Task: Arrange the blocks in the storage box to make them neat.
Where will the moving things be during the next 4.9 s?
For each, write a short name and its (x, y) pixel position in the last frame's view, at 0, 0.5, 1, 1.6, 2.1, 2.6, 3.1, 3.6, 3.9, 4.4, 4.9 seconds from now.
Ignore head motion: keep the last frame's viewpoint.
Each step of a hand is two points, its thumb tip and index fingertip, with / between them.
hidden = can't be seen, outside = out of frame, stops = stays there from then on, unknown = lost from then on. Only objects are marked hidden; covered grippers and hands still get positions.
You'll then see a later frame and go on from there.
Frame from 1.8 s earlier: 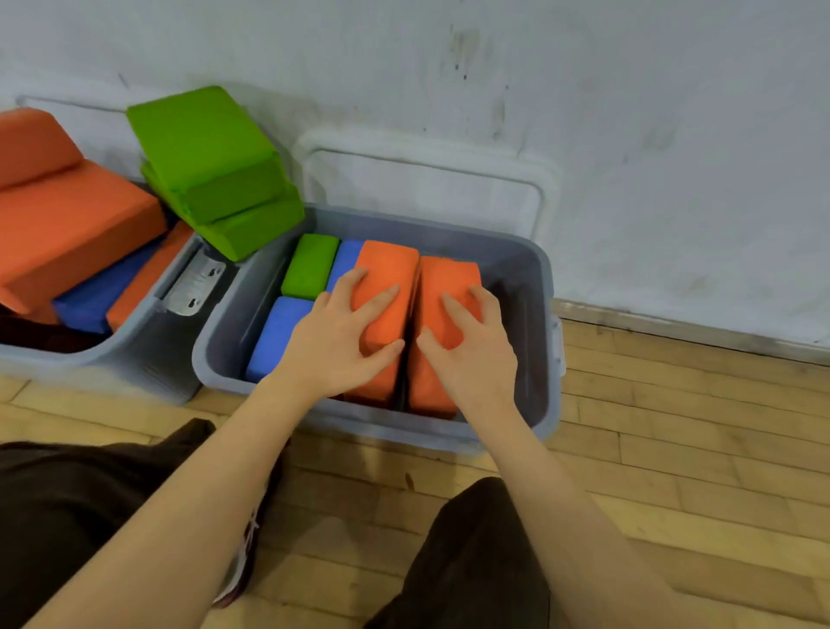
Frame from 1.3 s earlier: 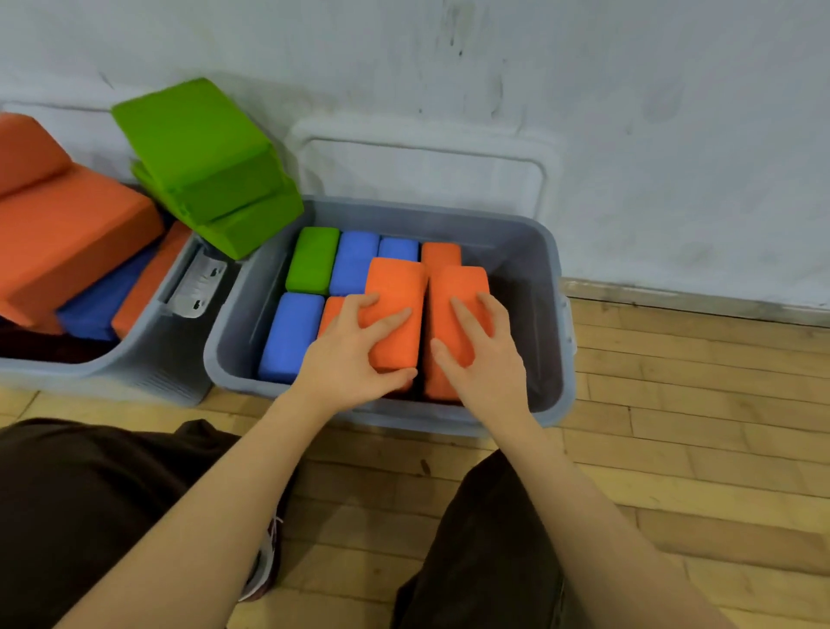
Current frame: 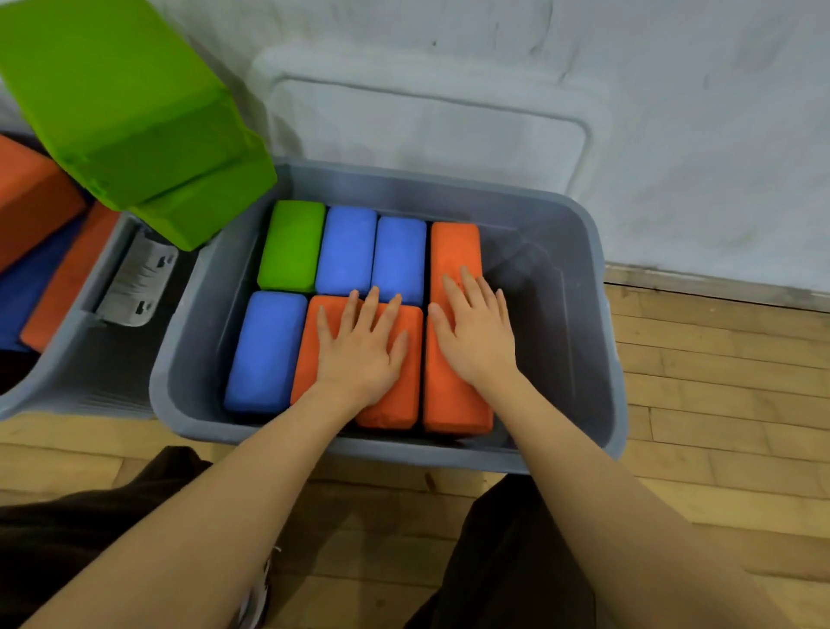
green foam block: (110, 97) (110, 97) (110, 97) (110, 97) (68, 38) outside outside outside (299, 47) (343, 135) (332, 163)
green foam block: (201, 197) (201, 197) (201, 197) (201, 197) (201, 197) (201, 197) (180, 165) (296, 97) (424, 159) (435, 251) (411, 237)
left hand: (405, 328)/(396, 292) (404, 298)/(398, 264) (400, 293)/(400, 261) (160, 176)/(126, 96) (59, 105)/(38, 45) (37, 93)/outside (25, 141)/outside (117, 79)/outside (326, 85)/outside (370, 185)/(292, 105) (358, 237)/(320, 127)
right hand: (435, 303)/(448, 275) (431, 307)/(442, 274) (433, 303)/(444, 270) (216, 156)/(212, 80) (121, 112)/(115, 31) (105, 66)/outside (133, 213)/(153, 147) (274, 157)/(268, 92) (447, 195)/(434, 138) (452, 254)/(495, 168) (409, 212)/(455, 118)

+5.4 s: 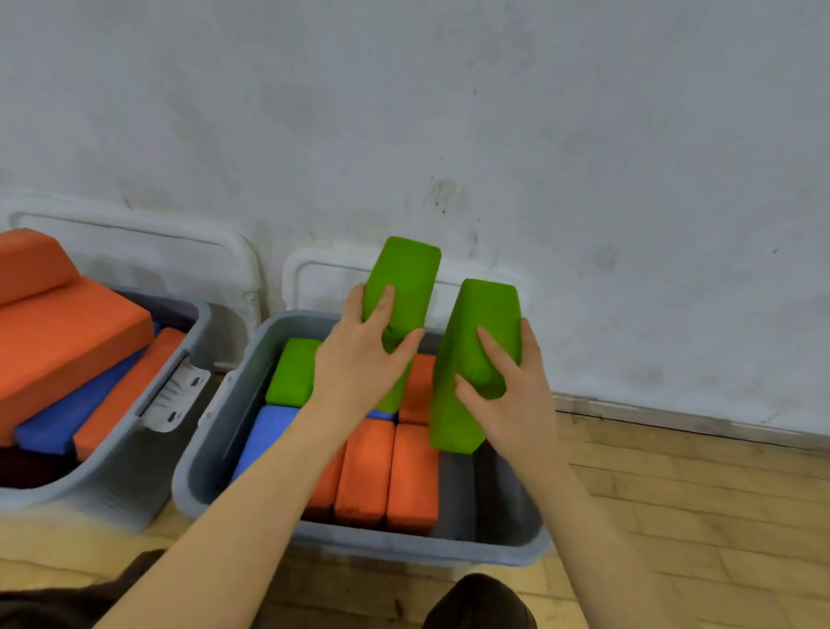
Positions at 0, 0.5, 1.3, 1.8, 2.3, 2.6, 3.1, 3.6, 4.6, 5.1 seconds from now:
green foam block: (396, 305) (467, 336) (483, 331) (499, 324) (481, 339) (457, 344) (472, 354) (475, 363) (464, 390) (463, 390)
green foam block: (475, 363) (480, 459) (465, 472) (471, 483) (471, 483) (471, 483) (471, 483) (464, 486) (467, 476) (467, 476)
left hand: (418, 327)/(389, 277) (486, 378)/(459, 333) (506, 361)/(477, 319) (520, 341)/(492, 305) (505, 386)/(477, 331) (486, 375)/(454, 325) (497, 381)/(474, 336) (492, 383)/(479, 353) (434, 407)/(430, 389) (428, 399)/(426, 374)
right hand: (455, 376)/(477, 324) (455, 483)/(476, 430) (454, 484)/(472, 446) (471, 413)/(519, 370) (481, 410)/(503, 371) (467, 408)/(483, 370) (472, 414)/(497, 380) (442, 457)/(481, 427) (456, 403)/(466, 378) (451, 404)/(463, 384)

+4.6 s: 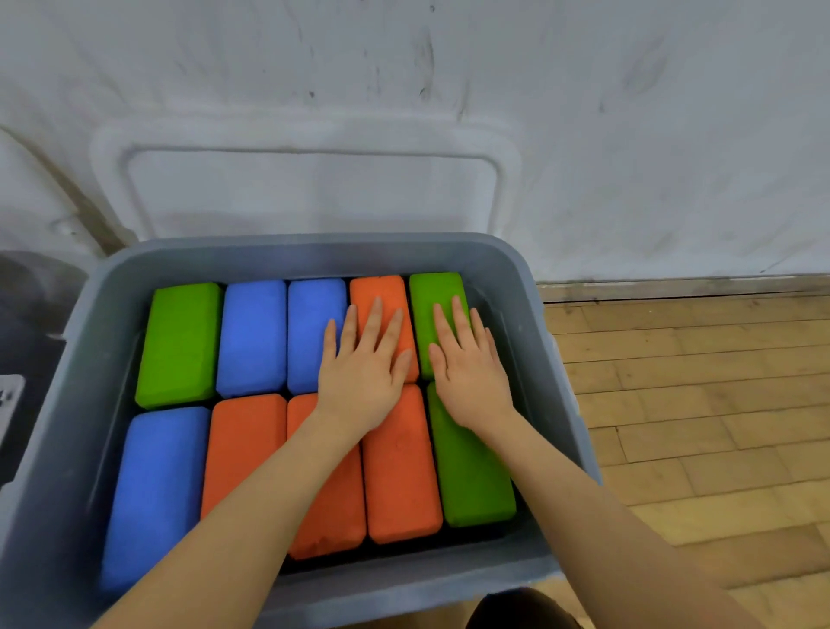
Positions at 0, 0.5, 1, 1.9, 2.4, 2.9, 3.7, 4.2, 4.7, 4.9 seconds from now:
left hand: (403, 353)/(391, 323) (391, 345)/(382, 306) (59, 396)/(72, 339) outside outside outside outside outside outside outside
right hand: (434, 341)/(441, 300) (427, 345)/(438, 310) (230, 362)/(233, 317) outside outside outside outside outside outside outside

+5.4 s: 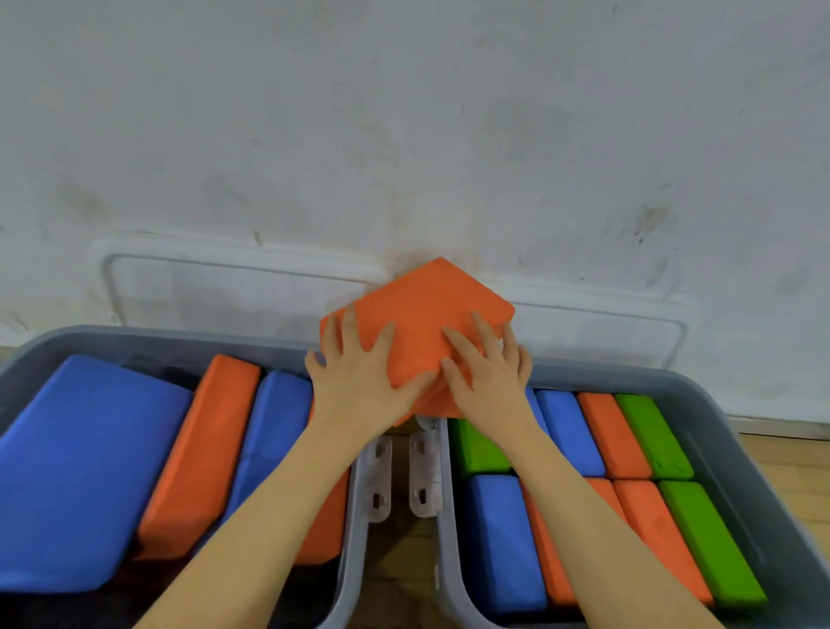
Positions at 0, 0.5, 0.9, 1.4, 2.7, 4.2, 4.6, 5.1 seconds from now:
orange foam block: (415, 331) (428, 318) (366, 351) stops
orange foam block: (201, 454) (201, 454) (201, 454) (206, 435) (108, 310) (396, 237) (452, 242) (466, 240)
blue foam block: (270, 434) (270, 434) (270, 434) (239, 451) (178, 340) (419, 347) (379, 337) (379, 337)
left hand: (433, 374)/(391, 323) (393, 360)/(381, 318) (298, 380)/(300, 355) (208, 525)/(203, 455) (105, 402)/(90, 331) (407, 325)/(375, 232) (447, 325)/(441, 257) (290, 296)/(295, 261)
right hand: (446, 359)/(444, 326) (427, 359)/(434, 333) (367, 379)/(367, 346) (214, 536)/(241, 456) (171, 401)/(197, 335) (425, 300)/(458, 240) (498, 306)/(521, 256) (365, 308)/(367, 261)

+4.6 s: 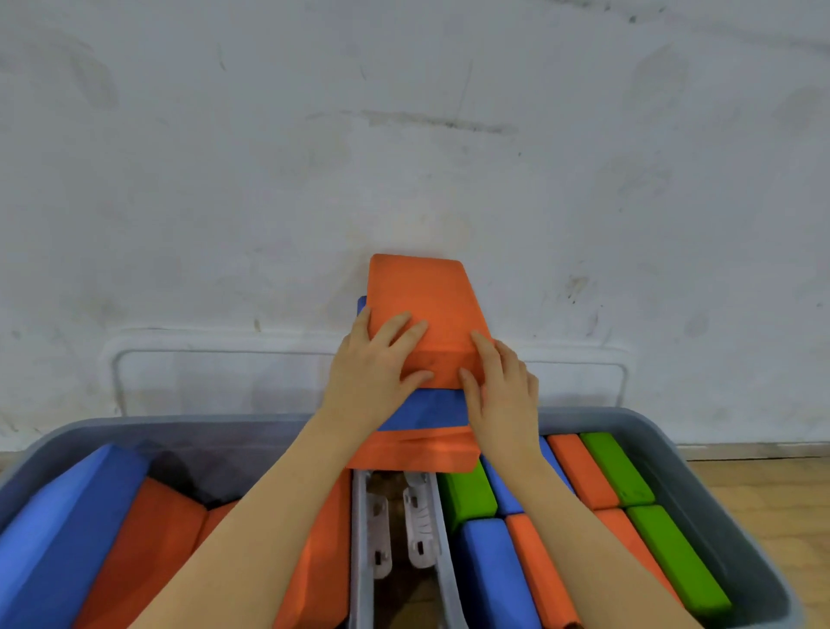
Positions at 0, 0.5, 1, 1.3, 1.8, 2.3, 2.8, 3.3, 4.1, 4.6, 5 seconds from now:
orange foam block: (322, 558) (322, 558) (291, 543) (272, 535) (267, 528) (228, 465) (280, 273) (439, 266) (435, 275) stops
blue foam block: (65, 534) (65, 534) (65, 534) (65, 534) (65, 534) (65, 534) (65, 534) (65, 534) (65, 534) (4, 563) outside
left hand: (428, 384)/(419, 332) (310, 372)/(308, 345) (245, 570)/(246, 517) outside/(251, 538) (237, 587)/(237, 548) (223, 523)/(183, 474) (285, 350)/(246, 295) (443, 314)/(429, 281) (137, 500)/(127, 468) outside outside
right hand: (464, 366)/(477, 327) (367, 376)/(366, 341) (294, 556)/(312, 532) (261, 604)/(262, 539) (257, 587)/(260, 526) (240, 490)/(237, 442) (332, 334)/(344, 268) (493, 318)/(494, 276) (204, 473)/(201, 443) (34, 614)/(47, 554) (9, 561)/(24, 509)

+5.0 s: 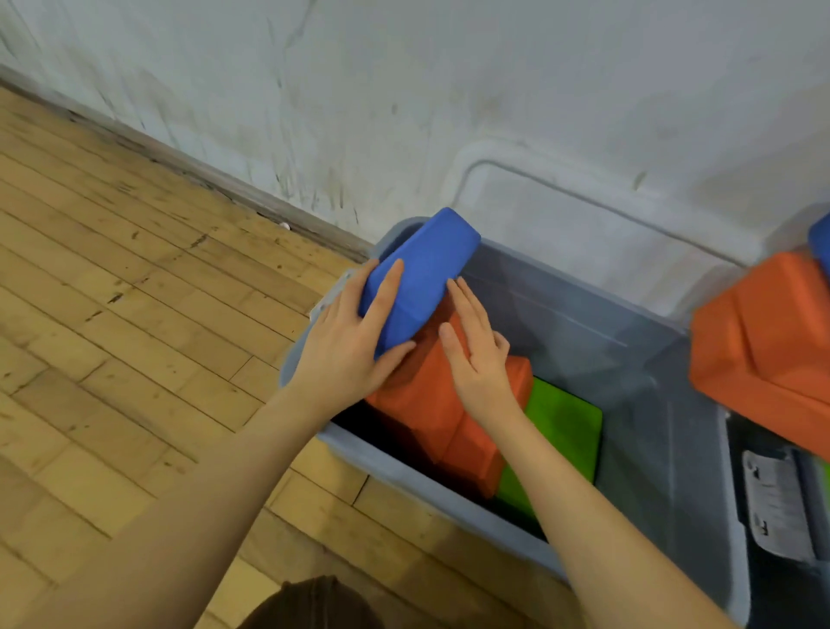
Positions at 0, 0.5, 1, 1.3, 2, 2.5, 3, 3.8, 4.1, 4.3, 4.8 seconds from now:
blue foam block: (415, 279) (411, 284) (457, 298) (455, 301) (475, 302) (648, 353) (559, 402) (570, 407) stops
orange foam block: (421, 376) (440, 356) (494, 366) (475, 361) (487, 358) (623, 437) (614, 469) (639, 465) stops
orange foam block: (490, 428) (490, 428) (490, 428) (490, 428) (490, 428) (490, 428) (490, 428) (466, 404) (460, 390) (461, 389) (469, 370)
green foam block: hidden (415, 377) (415, 377) (415, 377) (415, 377) (415, 377) (415, 377) (424, 331) (419, 339) (423, 340) (428, 340)
left hand: (418, 338)/(396, 263) (414, 332)/(400, 264) (462, 336)/(454, 278) (474, 341)/(465, 274) (485, 356)/(486, 292) (665, 413)/(673, 336) (578, 432)/(557, 403) (432, 421)/(441, 357) (403, 427)/(430, 346) (406, 422)/(432, 344) (431, 396)/(443, 341)
right hand: (442, 324)/(448, 281) (413, 419)/(425, 365) (533, 374)/(519, 341) (479, 380)/(486, 349) (501, 378)/(520, 337) (671, 441)/(668, 407) (626, 431)/(613, 404) (464, 418)/(485, 394) (454, 415)/(482, 378) (436, 451)/(474, 378) (442, 413)/(471, 361)

